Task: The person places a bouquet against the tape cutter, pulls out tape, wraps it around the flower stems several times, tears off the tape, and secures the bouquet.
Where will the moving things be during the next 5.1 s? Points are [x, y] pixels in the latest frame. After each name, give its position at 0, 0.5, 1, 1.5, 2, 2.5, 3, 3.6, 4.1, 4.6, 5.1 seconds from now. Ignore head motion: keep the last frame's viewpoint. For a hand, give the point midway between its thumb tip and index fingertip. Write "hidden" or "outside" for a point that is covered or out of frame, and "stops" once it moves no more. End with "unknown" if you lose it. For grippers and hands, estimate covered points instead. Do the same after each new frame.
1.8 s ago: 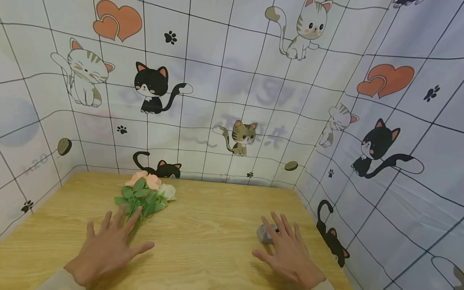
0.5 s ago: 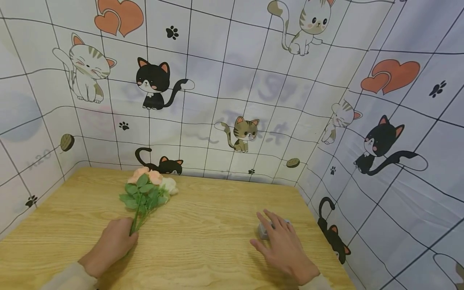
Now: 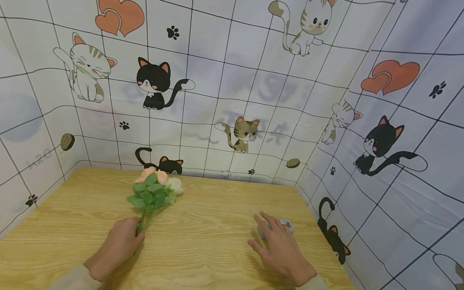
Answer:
bouquet of peach and white roses: [152, 196] [165, 197] [177, 198] [191, 200] [202, 202] [207, 203] stops
gray tape dispenser: [280, 227] [280, 227] [280, 227] [280, 227] [280, 227] [280, 227] [280, 227] [280, 227] [280, 227] [270, 232] [268, 230]
left hand: [145, 231] [158, 233] [172, 235] [186, 235] [197, 237] [203, 241] [203, 242] [207, 242] [207, 242] [207, 243] [204, 240]
right hand: [254, 227] [251, 227] [248, 228] [244, 229] [240, 230] [243, 229] [251, 226] [263, 226] [268, 229] stops

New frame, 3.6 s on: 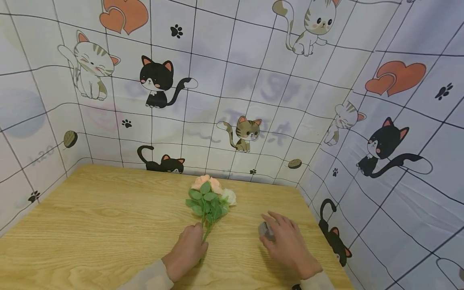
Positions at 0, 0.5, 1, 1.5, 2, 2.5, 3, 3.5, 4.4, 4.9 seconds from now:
gray tape dispenser: [271, 231] [271, 231] [272, 232] [270, 230] [265, 232] [257, 235] [251, 236] stops
left hand: [207, 242] [208, 241] [207, 242] [204, 239] [204, 233] [217, 234] [237, 236] [250, 236] stops
right hand: [264, 226] [269, 229] [272, 231] [272, 230] [267, 233] [256, 237] [250, 239] stops

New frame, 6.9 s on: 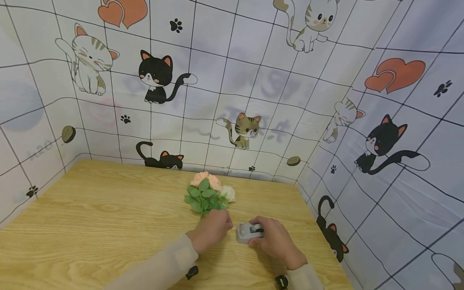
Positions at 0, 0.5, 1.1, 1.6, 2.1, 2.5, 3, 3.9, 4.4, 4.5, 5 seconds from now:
left hand: [234, 226] [221, 227] [211, 225] [205, 225] [203, 227] [203, 226] [203, 230] [210, 234] [206, 236] stops

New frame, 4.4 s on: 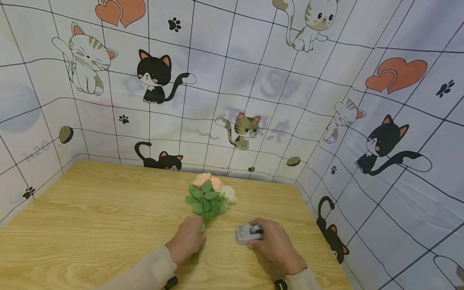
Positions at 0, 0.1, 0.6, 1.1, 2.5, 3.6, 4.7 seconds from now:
bouquet of peach and white roses: [207, 202] [208, 202] [206, 199] [206, 198] [205, 194] [206, 193] [211, 191]
left hand: [204, 237] [205, 237] [204, 236] [209, 230] [212, 226] [216, 222] [220, 224]
right hand: [251, 235] [251, 235] [251, 234] [248, 225] [206, 245] [209, 246] [213, 245]

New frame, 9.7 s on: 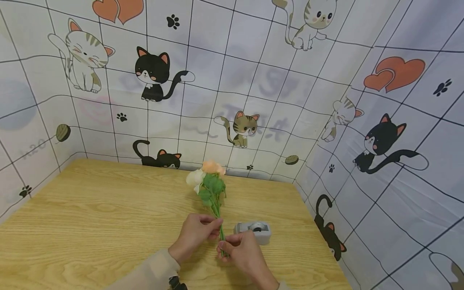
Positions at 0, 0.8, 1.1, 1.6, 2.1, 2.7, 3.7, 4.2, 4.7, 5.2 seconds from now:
bouquet of peach and white roses: [212, 194] [217, 194] [217, 196] [218, 196] [218, 195] [220, 195] stops

